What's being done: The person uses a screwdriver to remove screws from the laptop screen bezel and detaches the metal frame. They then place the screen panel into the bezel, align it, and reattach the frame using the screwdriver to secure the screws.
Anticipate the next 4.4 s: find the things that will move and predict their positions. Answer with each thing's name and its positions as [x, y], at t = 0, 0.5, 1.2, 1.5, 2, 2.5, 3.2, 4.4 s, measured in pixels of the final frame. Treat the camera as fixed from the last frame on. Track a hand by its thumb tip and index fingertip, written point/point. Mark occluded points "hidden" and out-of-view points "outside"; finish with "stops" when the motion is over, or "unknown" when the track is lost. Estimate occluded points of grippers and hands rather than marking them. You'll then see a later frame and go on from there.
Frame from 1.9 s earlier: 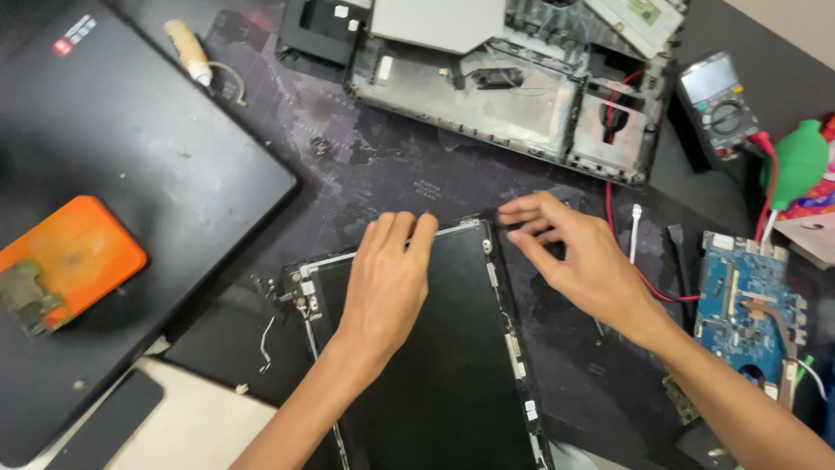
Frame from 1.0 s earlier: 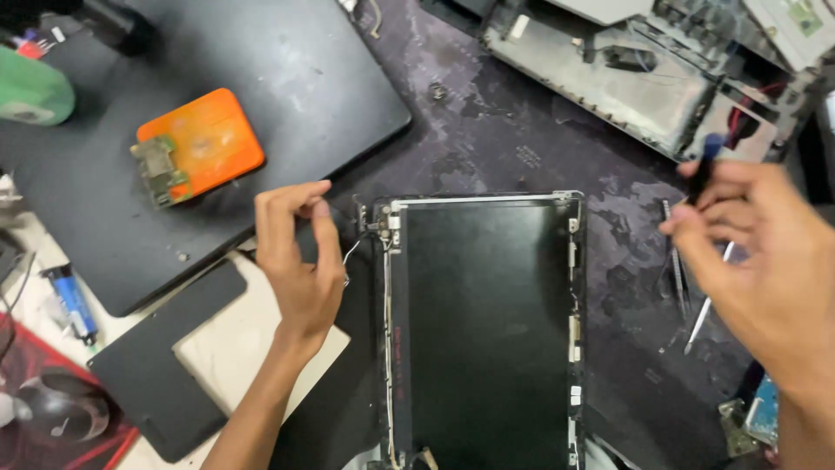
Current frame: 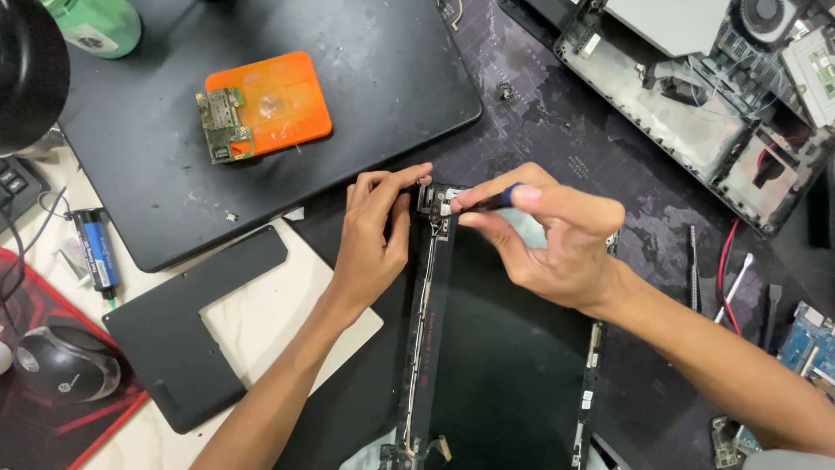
black screwdriver with blue cap: [487, 202] [472, 191] [485, 210] [492, 205] [504, 196] [532, 158] [508, 168] [496, 159]
left hand: [404, 205]/[426, 168] [404, 204]/[420, 174] [429, 233]/[439, 197] [430, 237]/[436, 203] [440, 222]/[441, 196] [439, 150]/[436, 140] [466, 154]/[468, 146] [443, 208]/[444, 177]
right hand: [474, 218]/[526, 181] [468, 225]/[485, 192] [471, 244]/[501, 209] [469, 249]/[493, 212] [515, 212]/[545, 184] [538, 167]/[596, 139] [486, 197]/[536, 165] [490, 182]/[525, 142]

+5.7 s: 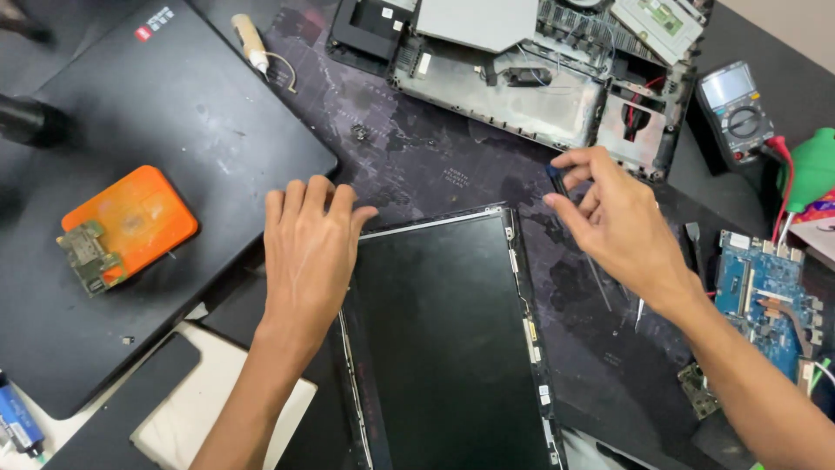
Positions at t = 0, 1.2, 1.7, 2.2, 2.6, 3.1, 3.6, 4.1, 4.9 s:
black screwdriver with blue cap: [570, 217] [555, 230] stops
long metal hinge bracket: [391, 231] [311, 158] [318, 146] [313, 190] [283, 189] stops
metal tweezers with ridged grip: [505, 262] [505, 262] [505, 262] [595, 180] [472, 223] [425, 248] [455, 258] [477, 252] [572, 172]
left hand: [371, 212]/[350, 207] [312, 180]/[330, 154] [339, 150]/[335, 131] [320, 197]/[316, 174] [293, 257]/[292, 233] [352, 264]/[353, 243] [400, 258]/[406, 243] [417, 248]/[422, 234] [429, 245]/[439, 223]
right hand: [547, 199]/[561, 161] [594, 216]/[595, 196] [616, 245]/[623, 223] [613, 247]/[620, 220] [544, 261]/[555, 243] [492, 261]/[513, 246] [471, 285]/[489, 283] [469, 282]/[491, 284] [567, 224]/[580, 218]

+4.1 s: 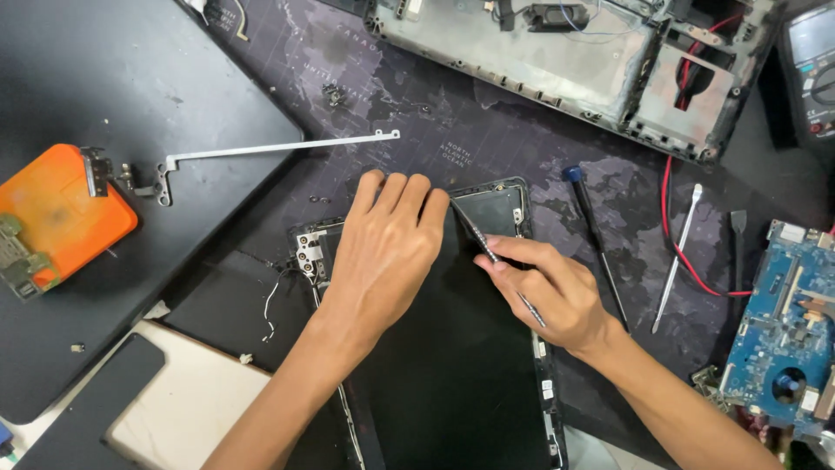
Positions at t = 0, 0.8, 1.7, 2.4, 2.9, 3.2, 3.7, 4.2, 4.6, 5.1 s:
metal tweezers with ridged grip: [498, 262] [630, 199] [613, 179] [611, 175] [607, 175] [599, 181] [605, 177] [606, 178] [606, 172] [601, 178]
left hand: [424, 223]/[430, 207] [439, 220]/[452, 195] [481, 225]/[503, 195] [478, 228]/[504, 201] [465, 237]/[486, 193] [467, 237]/[485, 190] [469, 236]/[491, 190] [474, 236]/[493, 183] [475, 231]/[494, 178] [473, 231]/[497, 175]
right hand: [484, 261]/[511, 268] [611, 199]/[629, 191] [596, 178]/[609, 170] [594, 172]/[609, 168] [592, 170]/[605, 163] [579, 180]/[597, 170] [584, 175]/[605, 167] [582, 177]/[604, 170] [583, 174]/[604, 169] [574, 184]/[601, 176]

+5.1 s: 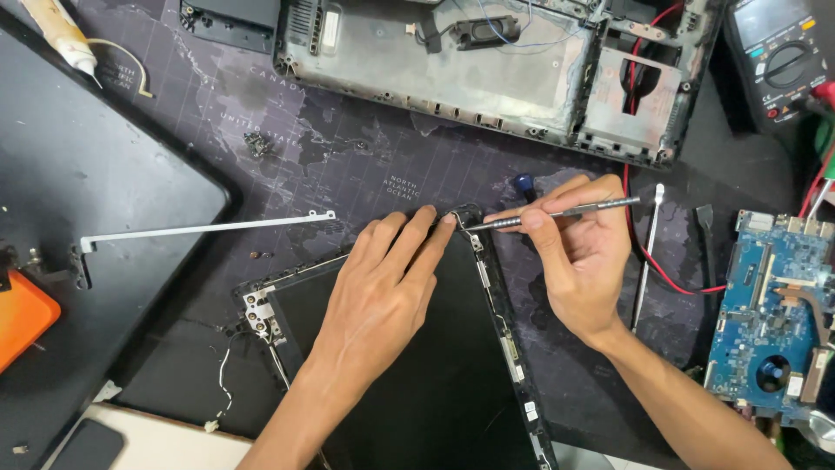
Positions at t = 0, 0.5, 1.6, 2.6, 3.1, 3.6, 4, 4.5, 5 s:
laptop screen panel in black lid: [407, 359] [407, 359] [407, 359] [407, 359] [412, 358] [433, 367] stops
metal tweezers with ridged grip: [553, 214] [559, 208] [542, 233] [566, 214] [611, 224] [705, 286] [781, 267] [667, 314] [651, 329]
left hand: [428, 274]/[444, 215] [417, 269]/[442, 213] [434, 217]/[434, 208] [434, 217]/[430, 207] [449, 231]/[438, 211] [513, 281]/[522, 250] [509, 280]/[516, 252] [508, 293]/[513, 269] [517, 301]/[508, 271]
right hand: [529, 214]/[556, 204] [537, 205]/[563, 199] [521, 240]/[544, 227] [542, 210]/[565, 202] [592, 216]/[619, 206] [725, 281]/[762, 258] outside/[792, 260] [566, 286]/[587, 267] [557, 298]/[576, 276]

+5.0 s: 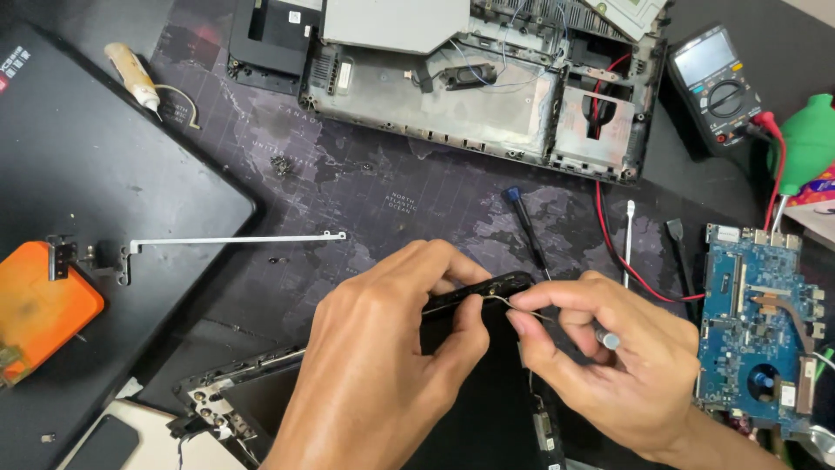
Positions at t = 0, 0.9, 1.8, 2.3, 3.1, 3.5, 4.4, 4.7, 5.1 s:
laptop screen panel in black lid: [411, 405] [414, 408] [419, 409] [419, 412] [410, 420] [414, 422] [412, 420] [409, 419] [412, 426]
metal tweezers with ridged grip: [604, 337] [601, 334] [570, 247] [555, 229] [513, 238] [529, 234] [528, 239] [505, 262] [541, 251]
left hand: [475, 311]/[466, 283] [485, 302]/[467, 285] [492, 296]/[472, 279] [495, 299]/[478, 282] [486, 294]/[466, 280] [479, 323]/[479, 291] [485, 314]/[466, 300] [487, 314]/[466, 303] [470, 326]/[472, 294]
right hand: [519, 313]/[531, 288] [517, 306]/[527, 285] [519, 295]/[514, 273] [528, 299]/[518, 280] [499, 305]/[511, 263] [524, 307]/[535, 297] [517, 311]/[523, 295] [507, 322]/[530, 280] [516, 317]/[520, 289]

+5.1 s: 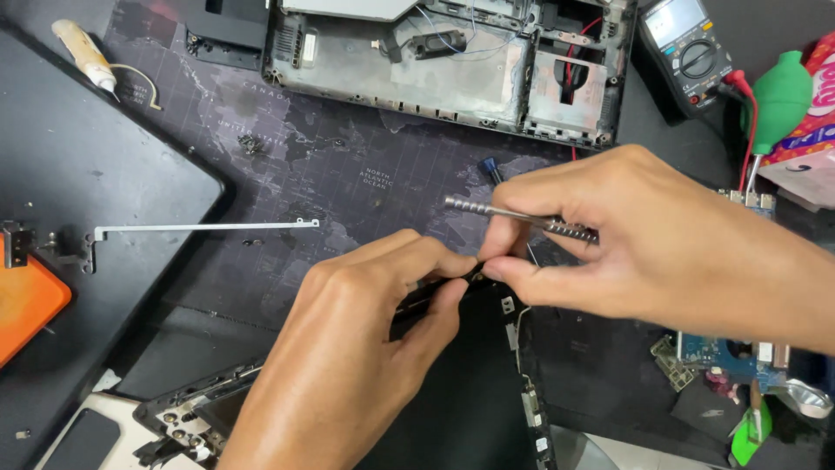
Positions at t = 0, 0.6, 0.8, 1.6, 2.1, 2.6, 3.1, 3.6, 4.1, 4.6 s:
metal tweezers with ridged grip: [527, 218] [530, 221] [496, 242] [464, 262] [561, 218] [563, 243] [545, 268] [498, 305] [573, 276] [559, 279]
left hand: [457, 298]/[458, 265] [470, 288]/[467, 260] [476, 284]/[480, 251] [453, 288]/[454, 251] [451, 299]/[447, 275] [467, 298]/[447, 295] [471, 291]/[444, 288] [472, 289]/[445, 279] [462, 281]/[430, 286] [458, 273]/[449, 259]
right hand: [503, 286]/[507, 259] [513, 278]/[517, 258] [507, 285]/[507, 245] [498, 291]/[486, 250] [531, 284]/[503, 256] [511, 307]/[488, 279] [510, 299]/[506, 259] [506, 320]/[499, 260] [513, 315]/[510, 265] [505, 313]/[517, 303]

